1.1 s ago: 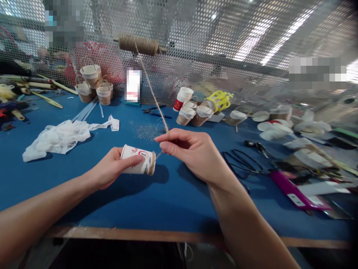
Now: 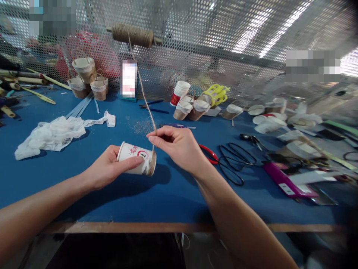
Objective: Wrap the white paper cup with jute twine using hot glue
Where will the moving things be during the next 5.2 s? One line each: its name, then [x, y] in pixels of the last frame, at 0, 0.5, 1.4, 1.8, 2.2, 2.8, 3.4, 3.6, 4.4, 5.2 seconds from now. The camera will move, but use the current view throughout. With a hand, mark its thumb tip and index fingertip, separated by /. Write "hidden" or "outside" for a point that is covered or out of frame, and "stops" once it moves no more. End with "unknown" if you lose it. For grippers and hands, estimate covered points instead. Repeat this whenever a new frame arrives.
white paper cup: [138, 159] [137, 158] [136, 157] [134, 155] [130, 151] [132, 148] [134, 150] [135, 151] [140, 166] [136, 150]
jute twine strand: [154, 124] [151, 125] [149, 126] [145, 128] [138, 126] [139, 124] [142, 123] [141, 115] [142, 126] [140, 121]
left hand: [144, 158]/[147, 160] [143, 163]/[143, 168] [141, 160]/[143, 163] [140, 153]/[142, 153] [137, 144]/[142, 144] [138, 151]/[143, 150] [136, 143]/[139, 146] [138, 147]/[141, 149] [142, 165]/[142, 172] [137, 146]/[142, 151]
right hand: [149, 137]/[148, 139] [147, 139]/[146, 142] [145, 141]/[144, 144] [145, 137]/[146, 142] [146, 153]/[150, 154] [147, 145]/[149, 150] [154, 127]/[154, 133] [139, 102]/[139, 110] [148, 156]/[143, 160] [149, 157]/[153, 157]

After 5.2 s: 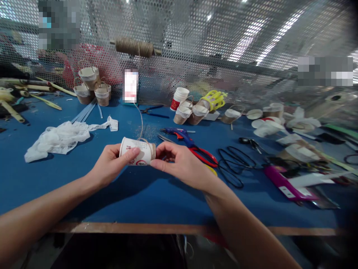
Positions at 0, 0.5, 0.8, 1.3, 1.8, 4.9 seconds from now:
white paper cup: [138, 152] [138, 158] [141, 156] [136, 156] [138, 159] [131, 147]
blue hot glue gun: [181, 136] [181, 136] [181, 136] [181, 136] [181, 136] [178, 155]
jute twine strand: [142, 126] [141, 128] [143, 127] [139, 127] [141, 128] [133, 123]
left hand: [140, 149]/[144, 154] [145, 147]/[149, 151] [144, 142]/[150, 146] [143, 147]/[146, 150] [146, 152]/[148, 153] [138, 143]/[140, 145]
right hand: [151, 160]/[155, 160] [150, 164]/[156, 163] [161, 148]/[160, 149] [158, 151]/[160, 153] [161, 148]/[158, 149] [172, 166]/[170, 164]

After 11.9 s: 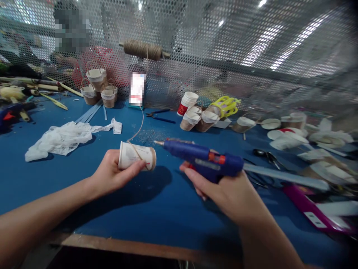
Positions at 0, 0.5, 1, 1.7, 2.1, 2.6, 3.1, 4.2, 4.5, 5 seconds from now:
white paper cup: [138, 157] [137, 158] [140, 164] [140, 171] [140, 173] [142, 176] [144, 177] [142, 175] [139, 170] [131, 161]
blue hot glue gun: [205, 159] [192, 133] [191, 144] stops
jute twine strand: [141, 126] [139, 127] [139, 128] [161, 131] [162, 134] [160, 134] [157, 138] [149, 142] [146, 144] [140, 133]
left hand: [143, 163]/[147, 165] [144, 159]/[147, 160] [147, 170]/[149, 173] [149, 166]/[149, 171] [150, 165]/[148, 171] [152, 171]/[151, 176] [152, 174]/[151, 180] [148, 183]/[144, 189] [146, 164]/[145, 169] [137, 147]/[141, 153]
right hand: [188, 166]/[186, 169] [187, 136]/[188, 139] [165, 138]/[164, 144] [158, 147]/[161, 146] [161, 150]/[164, 151] [157, 145]/[160, 148] [153, 149]/[157, 151] [148, 155]/[151, 158] [153, 147]/[154, 150] [147, 162]/[148, 162]

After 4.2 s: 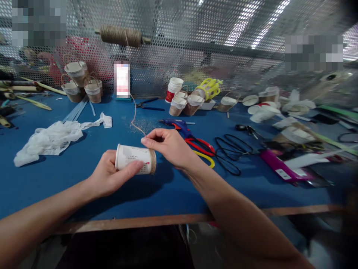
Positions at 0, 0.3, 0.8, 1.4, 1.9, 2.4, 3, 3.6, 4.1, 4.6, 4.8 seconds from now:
white paper cup: [136, 160] [133, 156] [125, 150] [127, 145] [128, 147] [136, 148] [132, 149] [131, 150] [129, 151] [126, 148] [125, 147]
blue hot glue gun: [180, 127] [180, 127] [180, 127] [180, 127] [180, 127] [180, 127] [180, 127] [180, 127] [179, 123] [172, 128] [174, 142]
jute twine strand: [139, 129] [138, 132] [130, 122] [129, 119] [132, 117] [131, 123] [129, 123] [124, 123] [123, 124] [124, 121] [123, 120]
left hand: [142, 166]/[140, 172] [139, 150]/[138, 154] [129, 136]/[133, 141] [133, 142]/[138, 141] [130, 131]/[138, 140] [140, 157]/[145, 157] [137, 143]/[141, 146] [137, 144]/[139, 151] [135, 140]/[134, 147] [132, 137]/[131, 145] [132, 136]/[131, 144]
right hand: [140, 141]/[143, 144] [144, 134]/[146, 137] [139, 147]/[141, 148] [143, 146]/[145, 146] [146, 149]/[149, 149] [151, 129]/[146, 132] [145, 142]/[142, 136] [146, 132]/[140, 135] [181, 131]/[183, 130] [165, 142]/[164, 143] [163, 153]/[169, 154]

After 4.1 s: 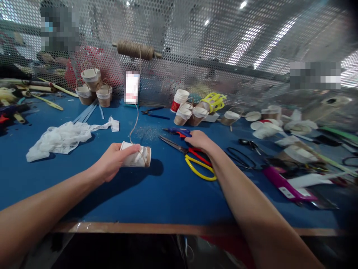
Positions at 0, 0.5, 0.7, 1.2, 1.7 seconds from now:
blue hot glue gun: [183, 133] [180, 137] [181, 151] [179, 161] [181, 161]
left hand: [143, 146]/[142, 152] [140, 142]/[138, 150] [140, 141]/[138, 149] stops
right hand: [185, 140]/[187, 140] [173, 150]/[171, 151] [170, 160]/[174, 162] [172, 166]/[179, 170] [173, 166]/[179, 170]

